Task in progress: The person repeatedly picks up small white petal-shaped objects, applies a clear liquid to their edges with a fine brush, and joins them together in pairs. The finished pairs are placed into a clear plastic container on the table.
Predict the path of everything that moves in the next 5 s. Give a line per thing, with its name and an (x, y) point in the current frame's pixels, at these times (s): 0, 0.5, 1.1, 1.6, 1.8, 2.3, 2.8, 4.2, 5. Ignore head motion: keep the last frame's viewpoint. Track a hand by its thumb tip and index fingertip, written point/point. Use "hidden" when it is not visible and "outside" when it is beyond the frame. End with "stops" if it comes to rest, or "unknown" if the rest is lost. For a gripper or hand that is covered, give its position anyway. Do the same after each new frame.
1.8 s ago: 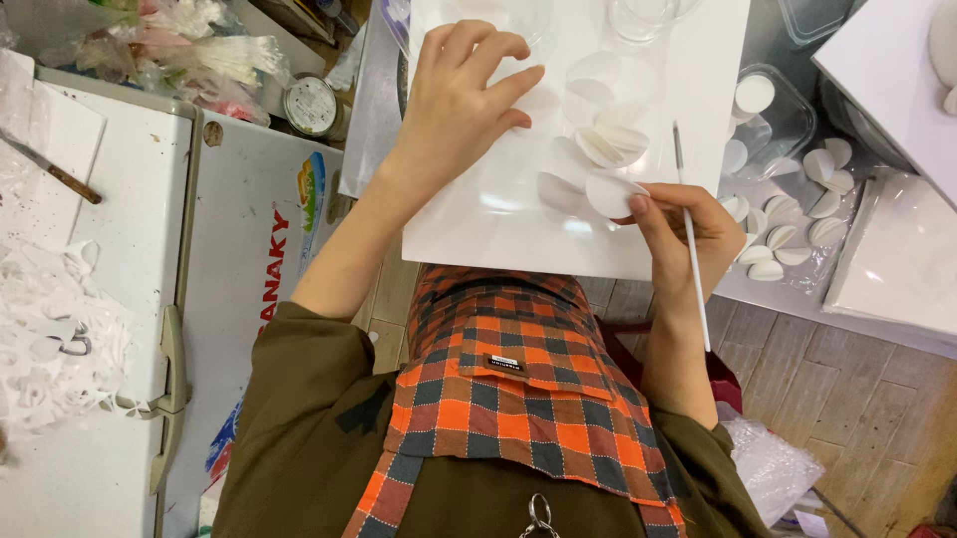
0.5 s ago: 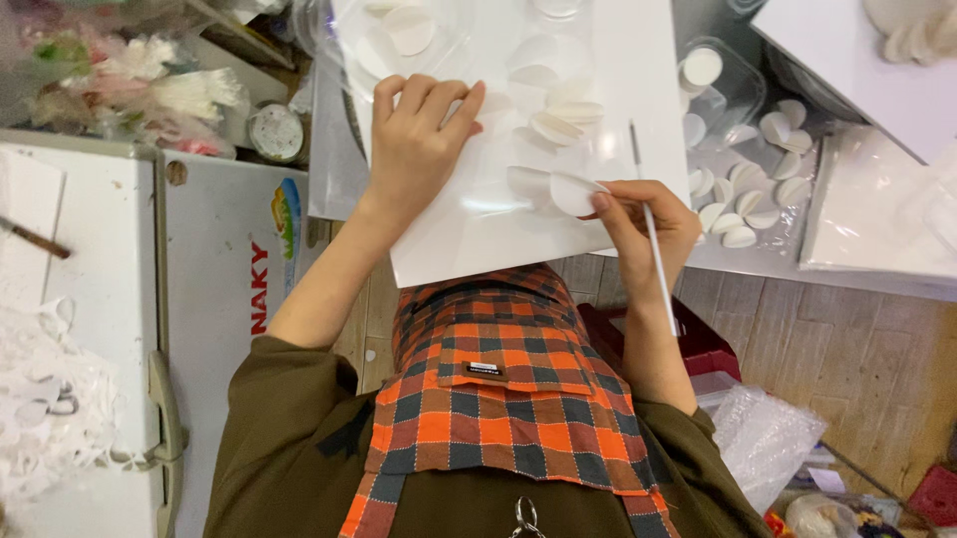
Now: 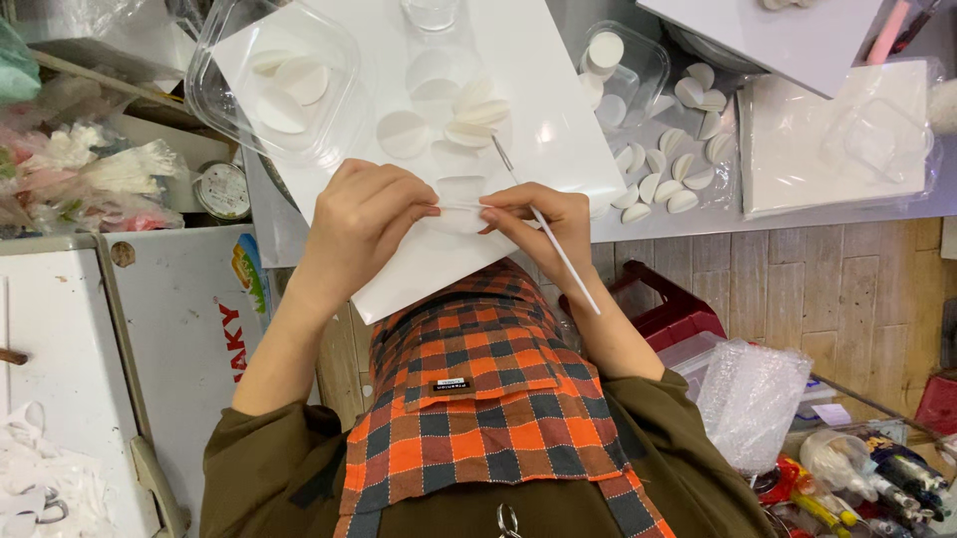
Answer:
thin white paintbrush: (547, 227) (535, 231) (512, 220) (548, 221) (547, 221) hidden hidden hidden (546, 140)
white folded paper petal piece: (459, 209) (460, 218) (474, 253) (467, 223) (440, 222) (360, 199) (343, 163) (340, 125) (369, 134)
left hand: (428, 204)/(420, 200) (449, 205)/(454, 174) (440, 245)/(453, 232) (454, 261)/(439, 223) (436, 264)/(418, 207) (319, 215)/(359, 194) (292, 174)/(337, 164) (357, 168)/(290, 67) (377, 173)/(349, 90)
right hand: (487, 214)/(487, 199) (473, 238)/(473, 212) (528, 222)/(503, 233) (488, 222)/(496, 206) (472, 242)/(489, 214) outside unknown

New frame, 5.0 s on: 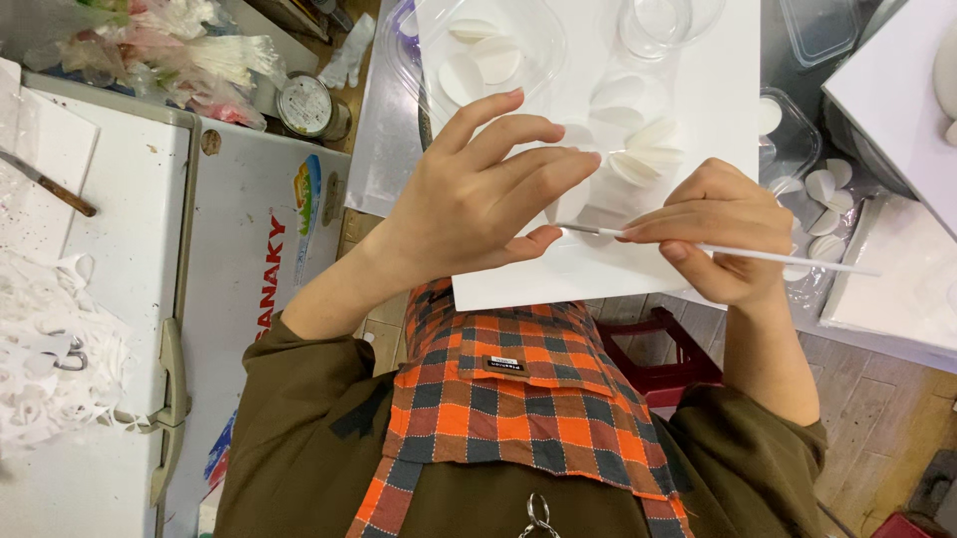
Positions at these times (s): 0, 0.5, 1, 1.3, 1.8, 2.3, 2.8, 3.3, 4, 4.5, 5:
thin white paintbrush: (710, 248) (675, 229) (727, 256) (722, 258) (709, 257) (672, 243) (672, 244) (675, 245) (665, 258) (635, 258) (626, 248)
white folded paper petal piece: (568, 194) (628, 258) (667, 254) (664, 258) (648, 256) (609, 231) (609, 232) (611, 235) (593, 262) (560, 256) (560, 253)
left hand: (550, 218)/(582, 166) (603, 288)/(618, 223) (552, 173)/(558, 137) (555, 170)/(557, 140) (562, 163)/(544, 165) (579, 231)/(571, 230) (583, 235)/(575, 235) (589, 239)/(580, 239) (583, 255)/(557, 227) (551, 228)/(545, 202) (551, 159)/(555, 144)
right hand: (660, 233)/(648, 227) (645, 254)/(652, 239) (682, 248)/(710, 253) (679, 252)/(703, 257) (661, 248)/(688, 252) (612, 228)/(645, 232) (611, 229)/(647, 234) (615, 228)/(652, 238) (586, 270)/(630, 263) (581, 246)/(610, 257) (575, 241)/(600, 246)

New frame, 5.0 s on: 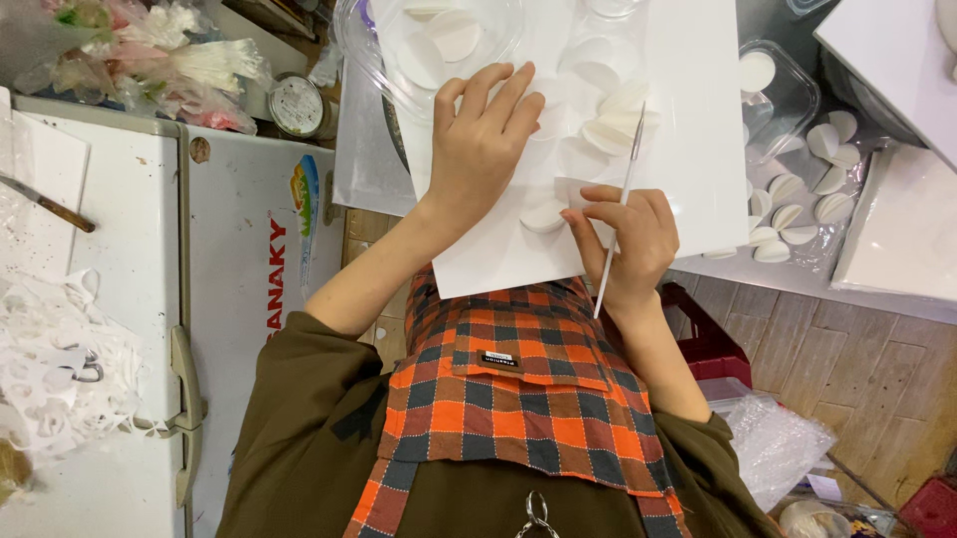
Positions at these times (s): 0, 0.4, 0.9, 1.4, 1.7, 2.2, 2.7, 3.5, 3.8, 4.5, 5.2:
thin white paintbrush: (621, 209) (629, 199) (719, 213) (645, 212) (637, 210) (661, 222) (687, 223) hidden hidden (765, 207) (556, 281)
white folded paper petal: (547, 114) (568, 192) (592, 161) (580, 203) (586, 226) (606, 221) (584, 227) (466, 169) (463, 141) (511, 160) (451, 157)
left hand: (529, 118)/(531, 99) (554, 192)/(558, 166) (569, 157)/(558, 146) (575, 187)/(607, 156) (567, 222)/(600, 193) (585, 261)/(599, 249) (561, 263)/(554, 202) (429, 186)/(461, 162) (419, 150)/(457, 135) (463, 165)/(508, 153) (416, 166)/(454, 141)
right hand: (564, 208)/(590, 210) (581, 205)/(595, 179) (676, 185)/(685, 188) (597, 219)/(612, 208) (623, 231)/(614, 222) (615, 224)/(634, 211) (612, 250)/(633, 232) unknown

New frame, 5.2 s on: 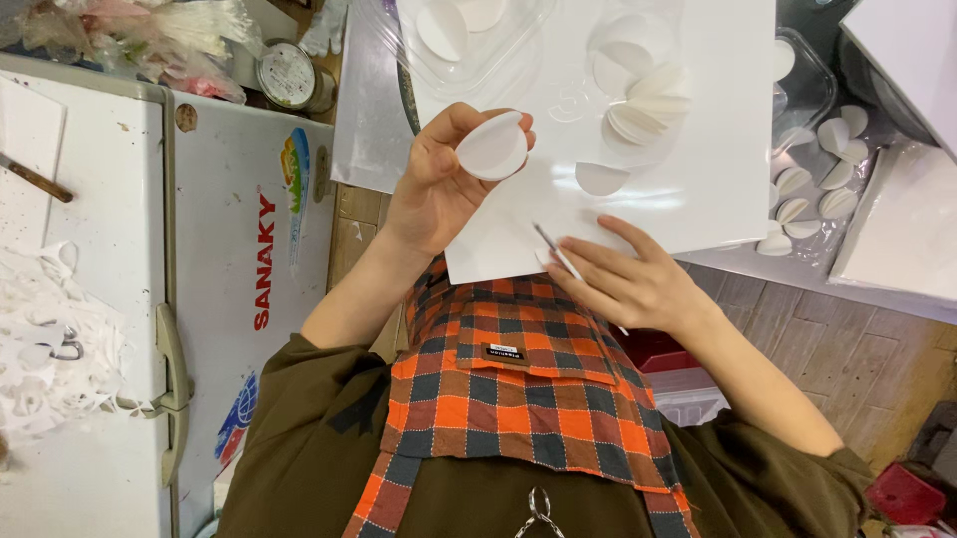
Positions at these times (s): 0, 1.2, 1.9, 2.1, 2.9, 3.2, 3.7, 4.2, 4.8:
thin white paintbrush: (580, 278) (680, 262) (660, 193) (657, 201) (735, 245) (774, 267) (778, 279) (688, 229) (704, 249)
white folded paper petal piece: hidden (599, 246) (578, 211) (595, 201) (569, 213) (575, 202) (584, 213) (629, 263) (646, 244)
white folded paper petal: (601, 179) (601, 179) (601, 179) (601, 179) (601, 179) (601, 179) (601, 179) (609, 190) (618, 201)
white folded paper petal: (492, 146) (596, 241) hidden hidden hidden hidden hidden hidden hidden
left hand: (450, 155)/(489, 129) (570, 249)/(589, 230) (592, 224)/(598, 206) (571, 204)/(581, 188) (554, 198)/(566, 180) (558, 185)/(574, 160) (565, 196)/(581, 174) (614, 243)/(626, 231) (596, 208)/(582, 206)
right hand: (564, 276)/(555, 262) (627, 276)/(633, 277) (586, 209)/(609, 193) (604, 211)/(606, 186) outside (778, 274)/(748, 244) (748, 272)/(728, 245) (636, 261)/(651, 222) (660, 246)/(679, 238)

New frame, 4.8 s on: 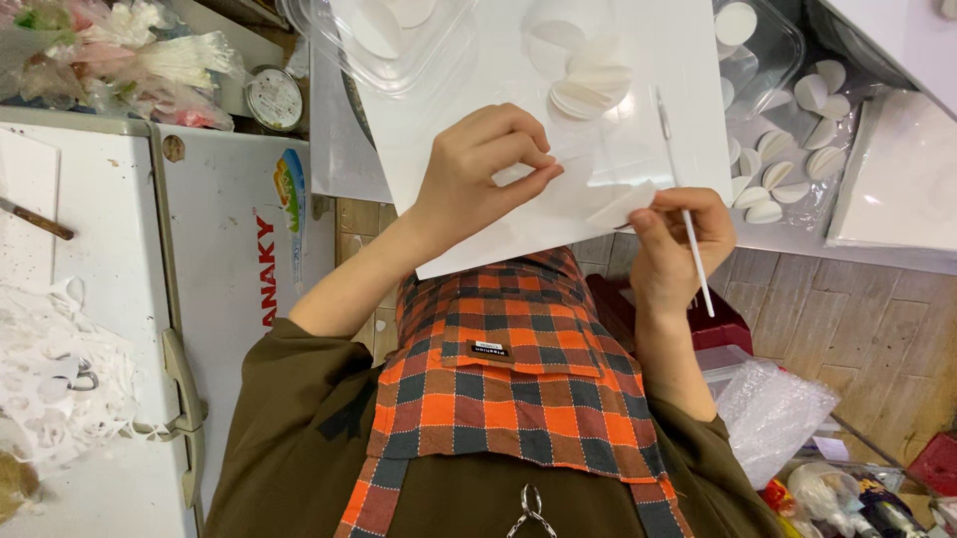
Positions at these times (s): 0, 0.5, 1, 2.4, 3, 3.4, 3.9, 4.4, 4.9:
thin white paintbrush: (685, 206) (653, 189) (646, 188) (618, 186) (646, 173) (641, 187) (655, 191) (611, 168) (618, 175)
white folded paper petal piece: (621, 208) (578, 180) (577, 178) (573, 218) (577, 197) (578, 188) (582, 205) (571, 208) (573, 213)
left hand: (555, 169)/(538, 169) (558, 180)/(547, 190) (562, 187)/(553, 191) (564, 207)/(576, 181) (563, 195)/(575, 179) (579, 192)/(586, 155) (575, 198)/(593, 184) (571, 245)/(584, 175) (568, 264)/(583, 175)
right hand: (636, 207)/(656, 197) (593, 188)/(614, 181) (588, 185)/(610, 182) (584, 198)/(593, 192) (580, 203)/(606, 200) (584, 200)/(605, 194) (590, 195)/(602, 198) (586, 189)/(584, 173) (592, 192)/(593, 179)

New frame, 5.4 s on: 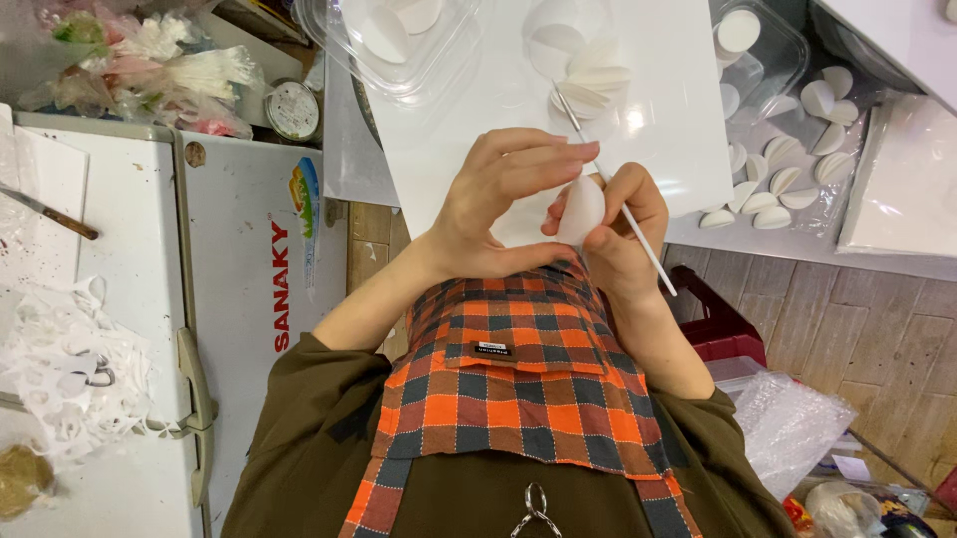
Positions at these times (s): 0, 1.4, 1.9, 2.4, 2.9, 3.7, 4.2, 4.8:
thin white paintbrush: (616, 191) (573, 309) (595, 295) (543, 237) (727, 247) (651, 177) (609, 191) (604, 202)
white folded paper petal piece: (582, 209) (539, 270) (555, 280) hidden hidden hidden hidden hidden
white folded paper petal: hidden (302, 97) (302, 97) (302, 97) (302, 97) outside (464, 114) (480, 193)
left hand: (574, 261)/(570, 173) (533, 301)/(560, 253) (544, 301)/(578, 254) (516, 281)/(528, 240) (505, 204)/(509, 175) outside (503, 114)/(520, 81) (482, 181)/(525, 164)
right hand: (598, 230)/(602, 213) (529, 324)/(558, 311) (551, 294)/(580, 296) (537, 192)/(550, 178) (774, 180)/(772, 150) (593, 163)/(614, 137) (549, 165)/(556, 145) (595, 214)/(566, 204)

